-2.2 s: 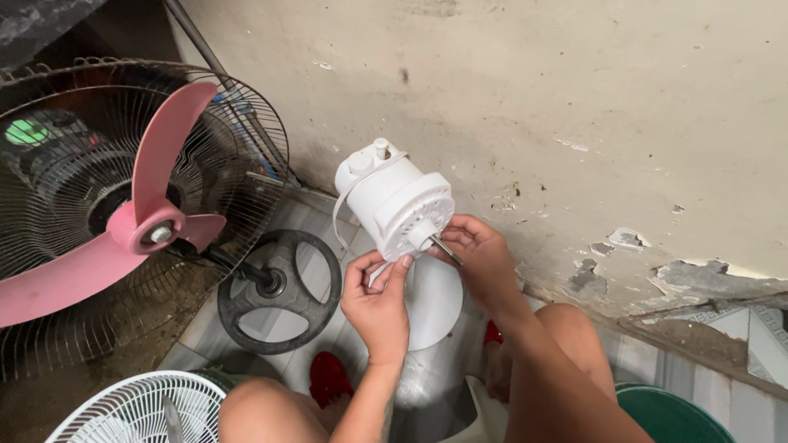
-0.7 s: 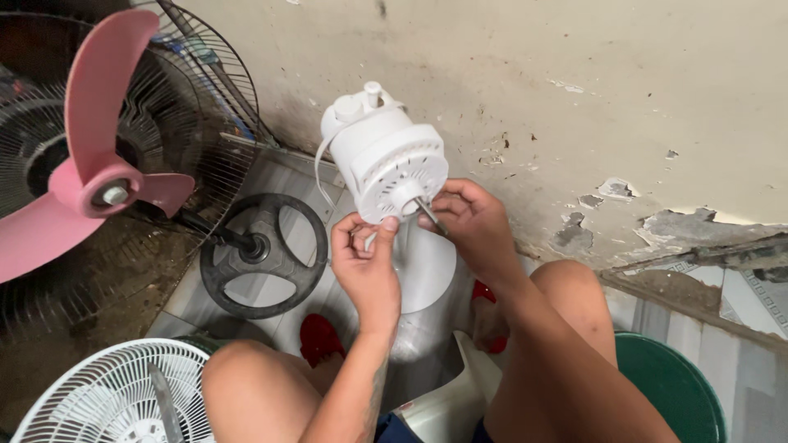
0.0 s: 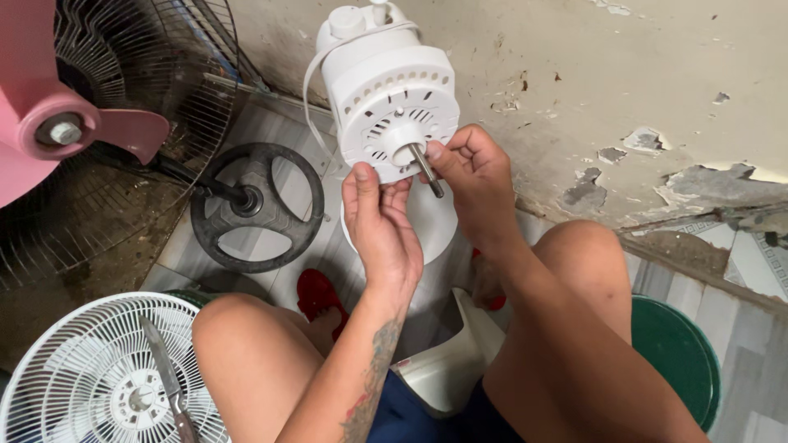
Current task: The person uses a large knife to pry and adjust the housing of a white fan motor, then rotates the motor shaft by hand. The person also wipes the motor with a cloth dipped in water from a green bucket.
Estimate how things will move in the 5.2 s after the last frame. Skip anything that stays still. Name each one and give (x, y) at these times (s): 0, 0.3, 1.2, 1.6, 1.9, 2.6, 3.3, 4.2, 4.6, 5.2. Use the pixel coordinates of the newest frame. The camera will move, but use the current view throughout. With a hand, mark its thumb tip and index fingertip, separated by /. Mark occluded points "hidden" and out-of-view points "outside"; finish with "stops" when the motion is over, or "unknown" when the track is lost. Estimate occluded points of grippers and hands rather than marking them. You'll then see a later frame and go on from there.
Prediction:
white stand fan with bare motor head: (389, 96) (391, 93) (392, 101) (406, 99) (410, 91) (395, 94) (384, 104) (401, 122) (394, 131) (376, 126)
left hand: (354, 170)/(374, 162) (356, 163)/(380, 159) (342, 156)/(371, 162) (388, 181)/(371, 162) (393, 187)/(372, 171) (378, 141)/(352, 119) (400, 167)/(375, 148) (358, 143)/(331, 90) (374, 120)/(344, 98) (364, 103)/(357, 89)
right hand: (434, 147)/(438, 154) (435, 145)/(440, 154) (424, 158)/(428, 159) (438, 155)/(441, 158) (444, 153)/(462, 132) (422, 220)/(478, 117) (451, 196)/(446, 215) (439, 193)/(461, 161) (394, 207)/(385, 147) (404, 202)/(387, 163)

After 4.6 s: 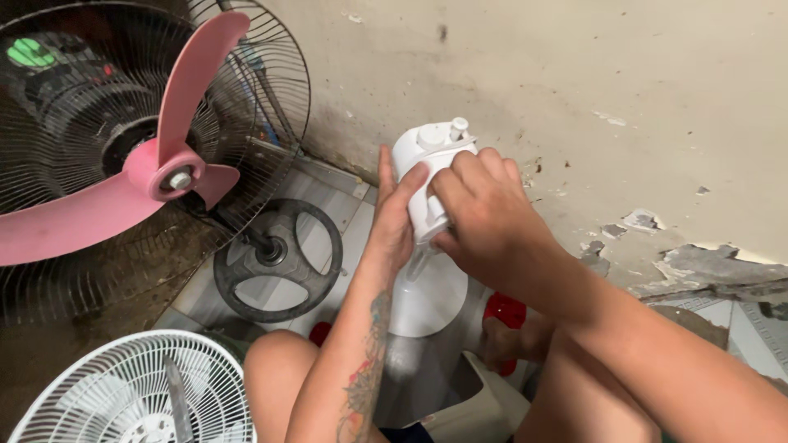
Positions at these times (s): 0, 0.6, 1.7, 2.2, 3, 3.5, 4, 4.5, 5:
white stand fan with bare motor head: (436, 178) (424, 174) (433, 176) (451, 160) (450, 170) (453, 174) (448, 174) (449, 174) (446, 158)
left hand: (419, 168)/(390, 147) (415, 156)/(407, 143) (406, 165)/(387, 142) (436, 220)/(419, 194) (434, 221)/(412, 209) stops
right hand: (435, 240)/(434, 192) (444, 237)/(434, 204) (465, 227)/(454, 198) (494, 205)/(503, 179) (492, 216)/(500, 195) (493, 215)/(502, 197) (485, 214)/(498, 196) (485, 212)/(495, 195) (486, 220)/(498, 188)

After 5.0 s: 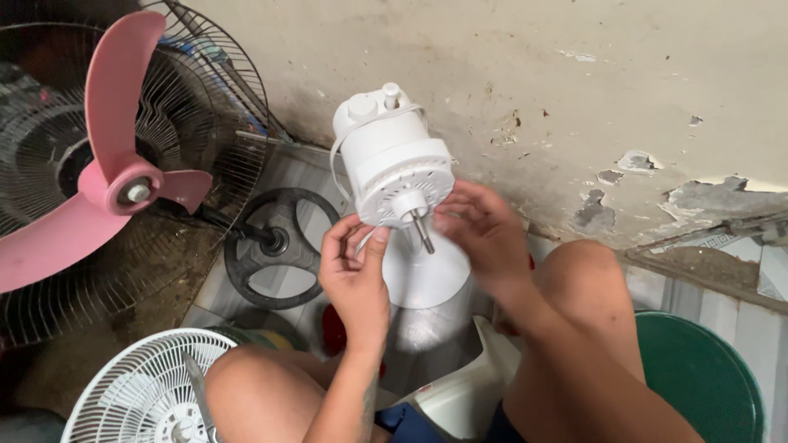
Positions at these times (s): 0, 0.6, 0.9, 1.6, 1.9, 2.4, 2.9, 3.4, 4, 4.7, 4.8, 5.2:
white stand fan with bare motor head: (392, 158) (392, 157) (384, 142) (391, 143) (389, 137) (393, 153) (393, 167) (397, 224) (383, 200) (361, 200) (360, 201) (380, 195)
left hand: (382, 230)/(362, 217) (373, 219)/(371, 215) (373, 200)/(317, 141) (398, 171)/(338, 95) (386, 158)/(337, 84) (399, 196)/(349, 117) (418, 219)/(404, 196) (356, 221)/(347, 177) (331, 212)/(373, 191) (356, 259)/(365, 217) (372, 253)/(370, 216) (377, 265)/(312, 214)
right hand: (444, 219)/(454, 182) (427, 204)/(427, 200) (445, 175)/(451, 130) (417, 142)/(406, 86) (444, 110)/(412, 78) (433, 173)/(430, 126) (425, 219)/(413, 182) (437, 278)/(422, 241) (432, 273)/(438, 207) (382, 251)/(378, 228) (379, 246)/(376, 226) (401, 247)/(395, 228)

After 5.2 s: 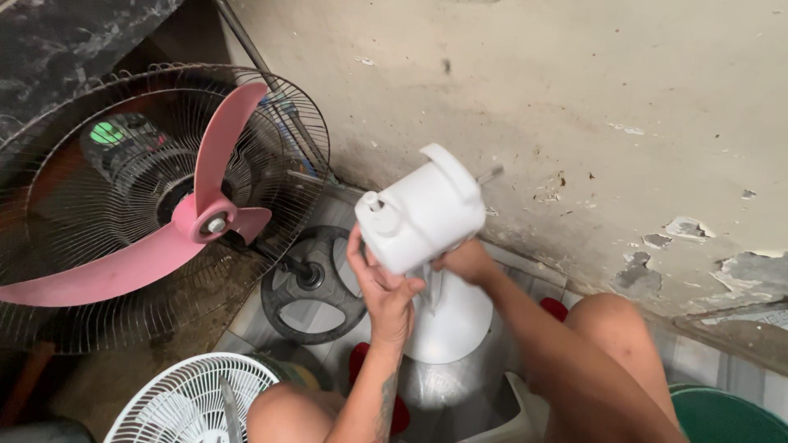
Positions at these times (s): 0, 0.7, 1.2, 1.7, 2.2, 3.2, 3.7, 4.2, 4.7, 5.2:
white stand fan with bare motor head: (421, 213) (450, 193) (451, 190) (448, 195) (449, 190) (444, 185) (443, 187) (445, 183) (449, 181) (443, 183)
left hand: (423, 281)/(361, 227) (500, 251)/(405, 213) (492, 249)/(403, 207) (488, 255)/(400, 206) (465, 256)/(397, 196) (450, 219)/(420, 205) (437, 229)/(421, 205) (430, 217)/(419, 201) (426, 214)/(417, 201) (424, 240)/(404, 192)
right hand: (433, 264)/(429, 245) (528, 164)/(528, 143) (492, 178)/(492, 150) (493, 176)/(486, 158) (466, 232)/(467, 211) (456, 221)/(464, 210) (454, 220)/(462, 210) (453, 216)/(463, 208) (451, 214)/(463, 206) (469, 202)/(477, 196)

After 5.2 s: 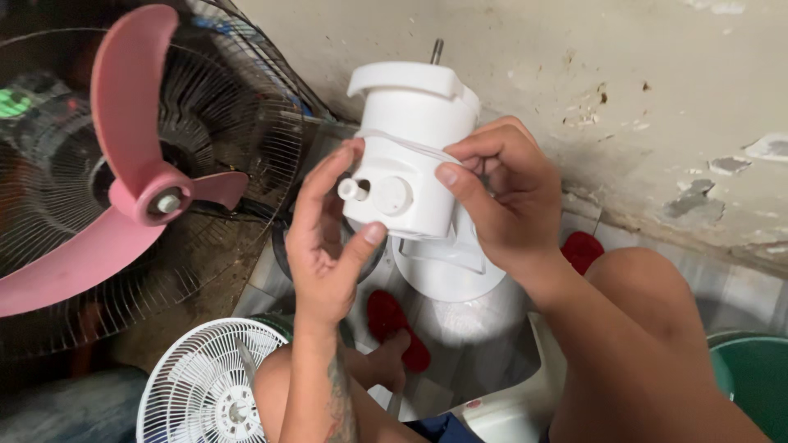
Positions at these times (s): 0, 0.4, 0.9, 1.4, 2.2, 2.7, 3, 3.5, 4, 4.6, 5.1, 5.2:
white stand fan with bare motor head: (410, 150) (392, 136) (434, 110) (433, 131) (458, 81) (475, 15) (454, 1) outside (483, 7) (484, 28) (396, 103) (384, 115)
left hand: (386, 227)/(358, 166) (398, 222)/(357, 172) (420, 188)/(366, 129) (392, 206)/(363, 161) (399, 115)/(355, 42) outside outside outside outside (458, 12)/outside (382, 179)/(290, 115) (427, 197)/(290, 128)
right hand: (448, 172)/(457, 164) (469, 118)/(467, 95) (515, 79)/(490, 66) (455, 170)/(451, 141) (413, 218)/(396, 154) (393, 150)/(408, 112) (392, 134)/(408, 128) (399, 130)/(412, 118) (404, 149)/(406, 139) (419, 171)/(411, 121) (408, 158)/(429, 116) (419, 145)/(421, 122)

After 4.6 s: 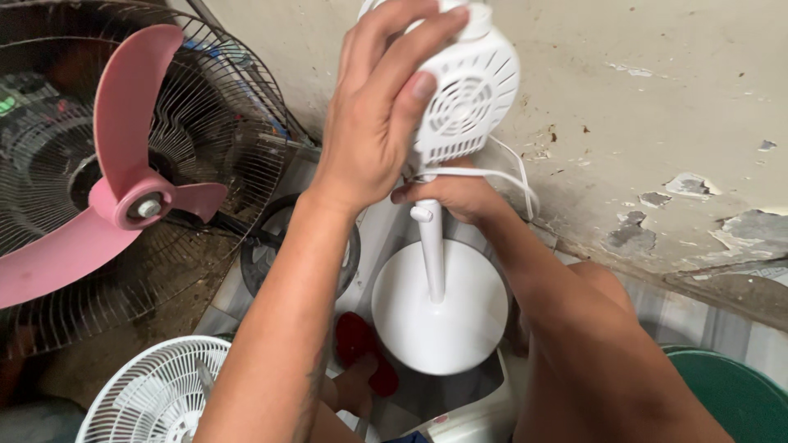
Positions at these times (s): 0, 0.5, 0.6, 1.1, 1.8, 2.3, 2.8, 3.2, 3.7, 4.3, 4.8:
white stand fan with bare motor head: (449, 84) (376, 140) (365, 150) (360, 184) (353, 227) (324, 216) (345, 214) (358, 216) (357, 234) (326, 407) (326, 407)
large knife with brown handle: (206, 383) (206, 383) (206, 383) (206, 383) (206, 383) (206, 383) (206, 383) (206, 383) (206, 383) (206, 383) outside
left hand: (427, 73)/(447, 30) (366, 204)/(286, 149) (405, 220)/(285, 160) (347, 254)/(302, 120) (295, 232)/(290, 199) (388, 282)/(283, 239) (357, 274)/(302, 214) (359, 283)/(306, 230) (354, 320)/(341, 291) outside outside
right hand: (398, 201)/(390, 156) (388, 189)/(406, 152) (398, 178)/(399, 157) (355, 235)/(367, 204) (358, 289)/(388, 251) (457, 307)/(445, 277) (373, 271)/(370, 245) (381, 276)/(375, 248) (405, 319)/(411, 286) outside outside

